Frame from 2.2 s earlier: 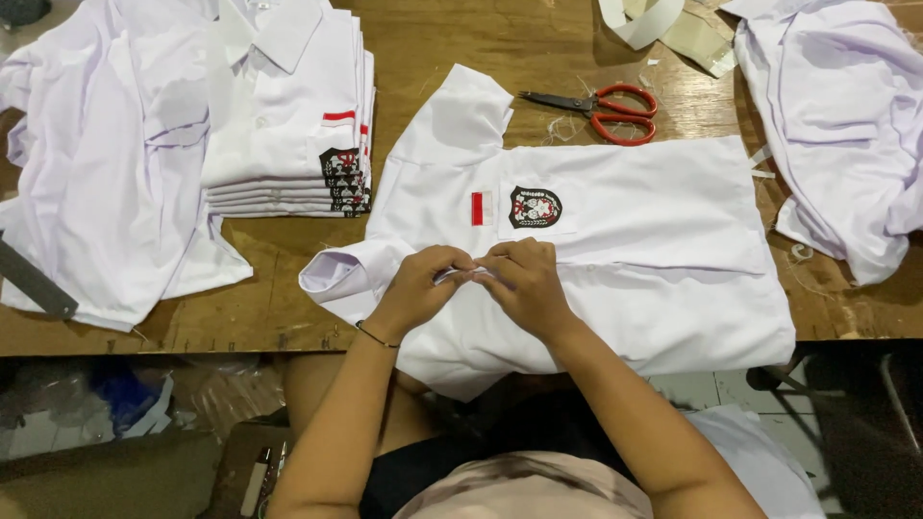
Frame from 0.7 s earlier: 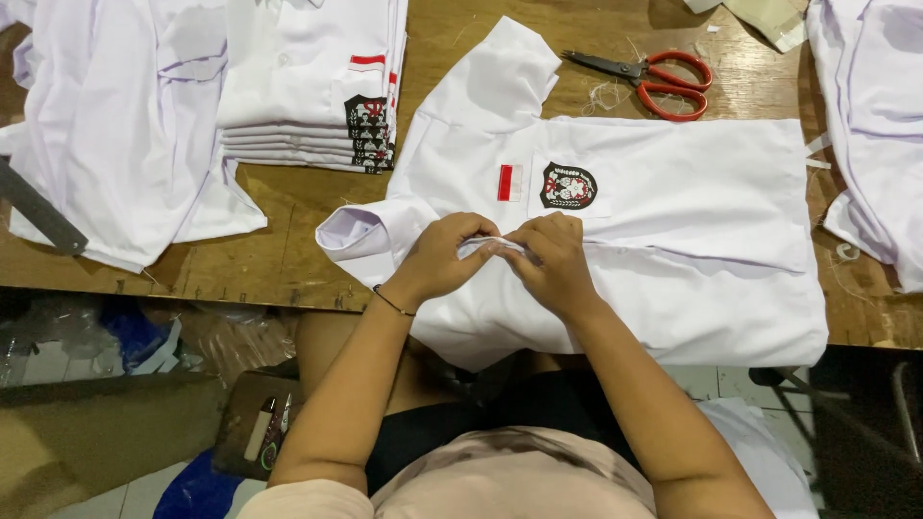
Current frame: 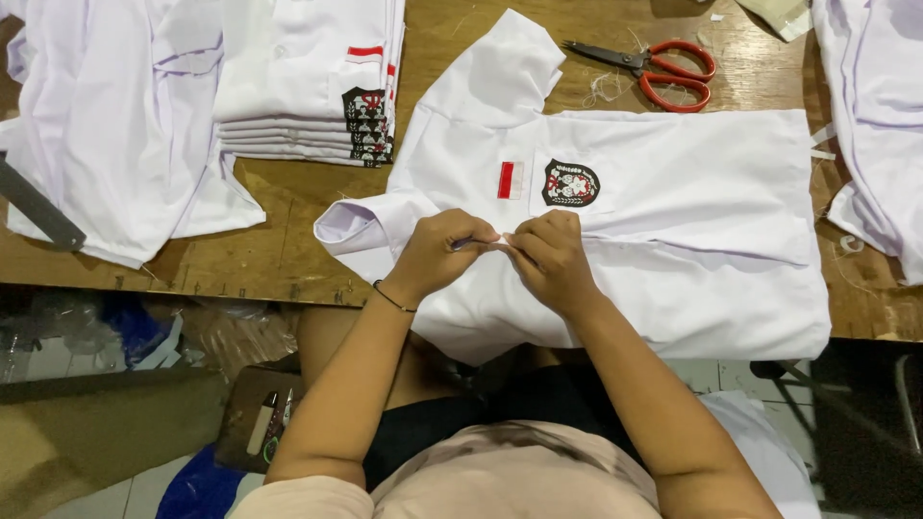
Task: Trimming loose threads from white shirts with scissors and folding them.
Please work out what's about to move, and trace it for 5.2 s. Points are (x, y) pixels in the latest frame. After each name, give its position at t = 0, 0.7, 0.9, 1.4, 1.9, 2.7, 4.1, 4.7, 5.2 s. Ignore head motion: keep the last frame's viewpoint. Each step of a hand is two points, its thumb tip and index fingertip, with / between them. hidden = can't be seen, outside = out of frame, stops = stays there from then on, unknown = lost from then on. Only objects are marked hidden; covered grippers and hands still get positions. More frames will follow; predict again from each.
left hand: (495, 244)/(495, 239) (492, 234)/(495, 235) (493, 232)/(493, 234) (492, 231)/(492, 234) (499, 234)/(494, 243) (501, 251)/(498, 248) (565, 266)/(568, 256) (580, 255)/(578, 253) (588, 257)/(580, 254)
right hand: (503, 240)/(509, 245) (501, 240)/(506, 232) (503, 237)/(509, 238) (499, 239)/(512, 243) (508, 235)/(514, 244) (522, 252)/(543, 232) (582, 270)/(583, 265) (579, 279)/(587, 275) (570, 284)/(595, 282)

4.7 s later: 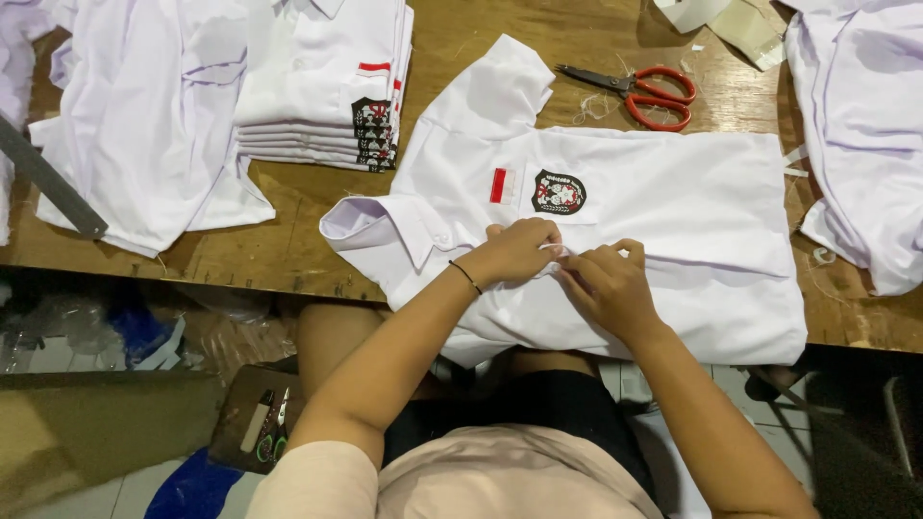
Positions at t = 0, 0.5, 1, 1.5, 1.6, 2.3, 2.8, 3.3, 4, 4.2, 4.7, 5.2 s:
left hand: (561, 249)/(560, 249) (566, 249)/(560, 248) (565, 248)/(563, 246) (559, 245)/(557, 238) (559, 248)/(556, 240) (558, 253)/(555, 240) (555, 250)/(555, 240) (549, 252)/(550, 248) (555, 255)/(556, 247) (555, 252)/(556, 249) (546, 245)/(549, 250) (539, 243)/(550, 248)
right hand: (558, 270)/(566, 267) (550, 276)/(574, 275) (558, 263)/(570, 259) (556, 253)/(566, 247) (556, 253)/(566, 248) (560, 250)/(563, 245) (559, 253)/(562, 241) (557, 254)/(564, 252) (562, 251)/(566, 254) stops

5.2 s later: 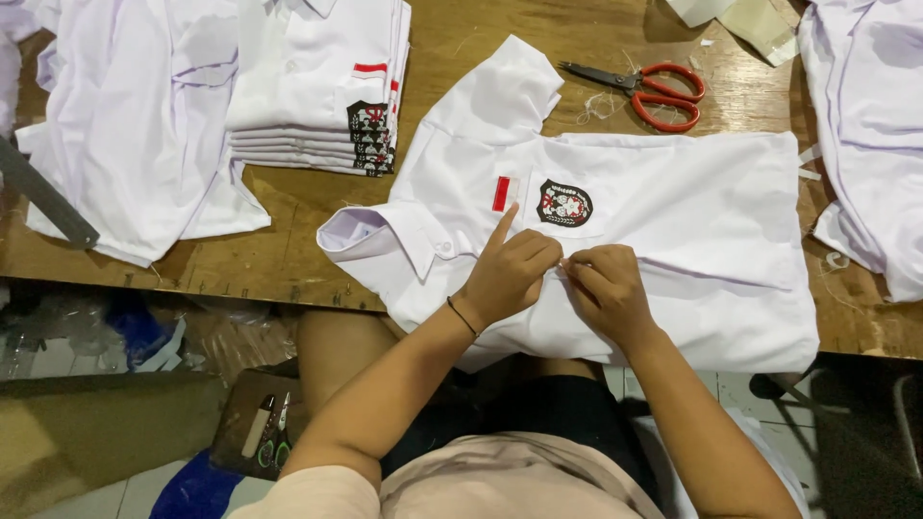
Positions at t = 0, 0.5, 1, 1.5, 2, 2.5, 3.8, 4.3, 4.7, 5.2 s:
white short-sleeved shirt with crest and red patch: (584, 249) (586, 250) (589, 248) (590, 250) (585, 250) (562, 255) (590, 257) (605, 261) stops
left hand: (541, 256)/(553, 262) (543, 257)/(553, 261) (557, 263)/(556, 260) (563, 262)/(564, 256) (561, 263)/(566, 262) (552, 266)/(561, 271) (611, 269)/(627, 255) (635, 251)/(630, 246) (644, 262)/(643, 254) (650, 266)/(646, 257)
right hand: (566, 264)/(568, 274) (563, 267)/(566, 263) (572, 262)/(569, 263) (572, 261)/(572, 259) (573, 260)/(571, 269) (562, 271)/(560, 280) (632, 282)/(637, 263) (629, 275)/(631, 276) (642, 293)/(650, 282) (645, 281)/(648, 266)

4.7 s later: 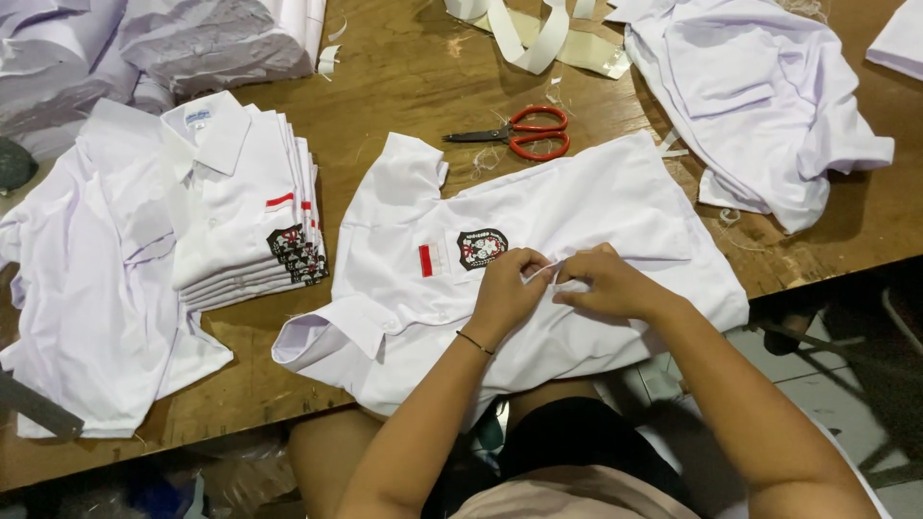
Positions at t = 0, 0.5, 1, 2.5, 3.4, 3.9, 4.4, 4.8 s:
left hand: (551, 274)/(547, 268) (557, 275)/(554, 268) (560, 279)/(557, 277) (554, 289)/(554, 284) stops
right hand: (558, 301)/(562, 289) (557, 290)/(555, 276) stops

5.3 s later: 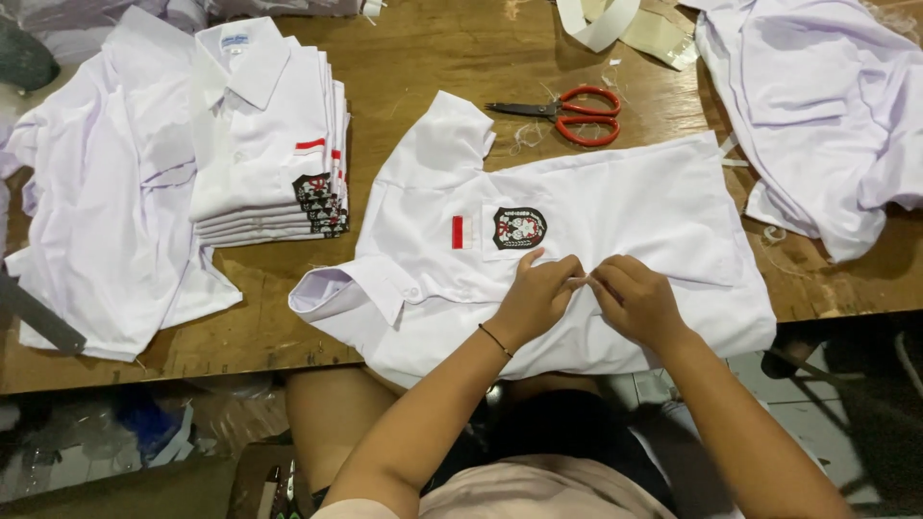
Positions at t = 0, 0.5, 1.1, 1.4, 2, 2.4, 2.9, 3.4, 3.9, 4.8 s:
white short-sleeved shirt with crest and red patch: (549, 268) (555, 273) (555, 273) (554, 269) (551, 262) (548, 259) (542, 257) (535, 261) (532, 263) (527, 264)
left hand: (582, 284)/(579, 283) (608, 289)/(601, 276) (653, 286)/(657, 266) (643, 275)/(648, 265) (639, 246)/(649, 237) (645, 248)/(655, 248) (648, 254)/(644, 258) (643, 262)/(634, 265) (638, 263)/(638, 262) (628, 267)/(637, 263)
right hand: (592, 281)/(595, 279) (669, 299)/(674, 288) (665, 300)/(678, 300) (669, 297)/(673, 290) (676, 281)/(681, 273) (675, 279)/(674, 270) (652, 269)/(654, 263) (655, 277)/(655, 270) (649, 277)/(654, 268) (633, 276)/(643, 271)

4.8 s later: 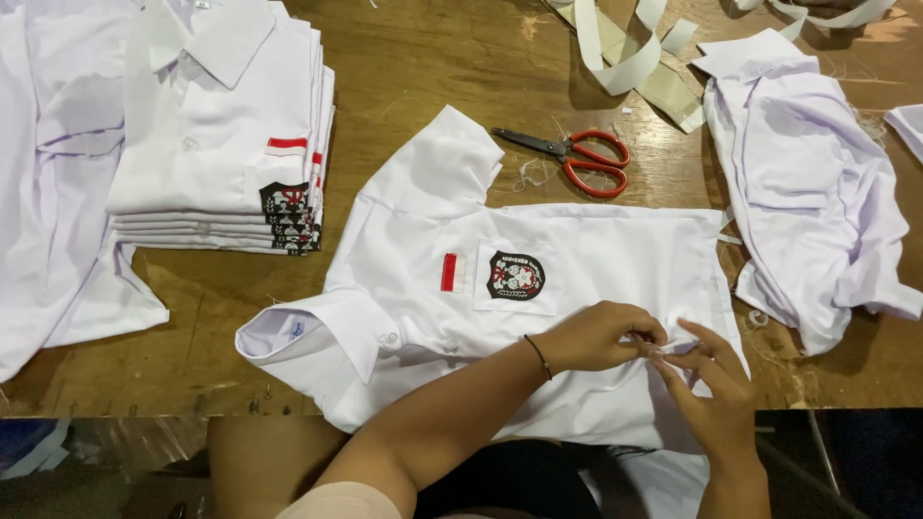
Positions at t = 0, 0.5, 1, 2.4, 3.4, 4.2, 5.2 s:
white short-sleeved shirt with crest and red patch: (537, 326) (537, 326) (539, 327) (536, 333) (528, 348) (498, 375) (510, 364)
left hand: (648, 351)/(659, 347) (659, 350)/(655, 351) (661, 349)/(663, 349) (659, 344)/(642, 350) (394, 380)/(416, 365) (269, 394)/(255, 389) (317, 359)/(308, 368)
right hand: (656, 364)/(667, 360) (659, 356)/(669, 346) (664, 350)/(673, 349) (668, 349)/(671, 350) (714, 376)/(706, 358) (435, 379)/(426, 368) (347, 346)/(353, 341)

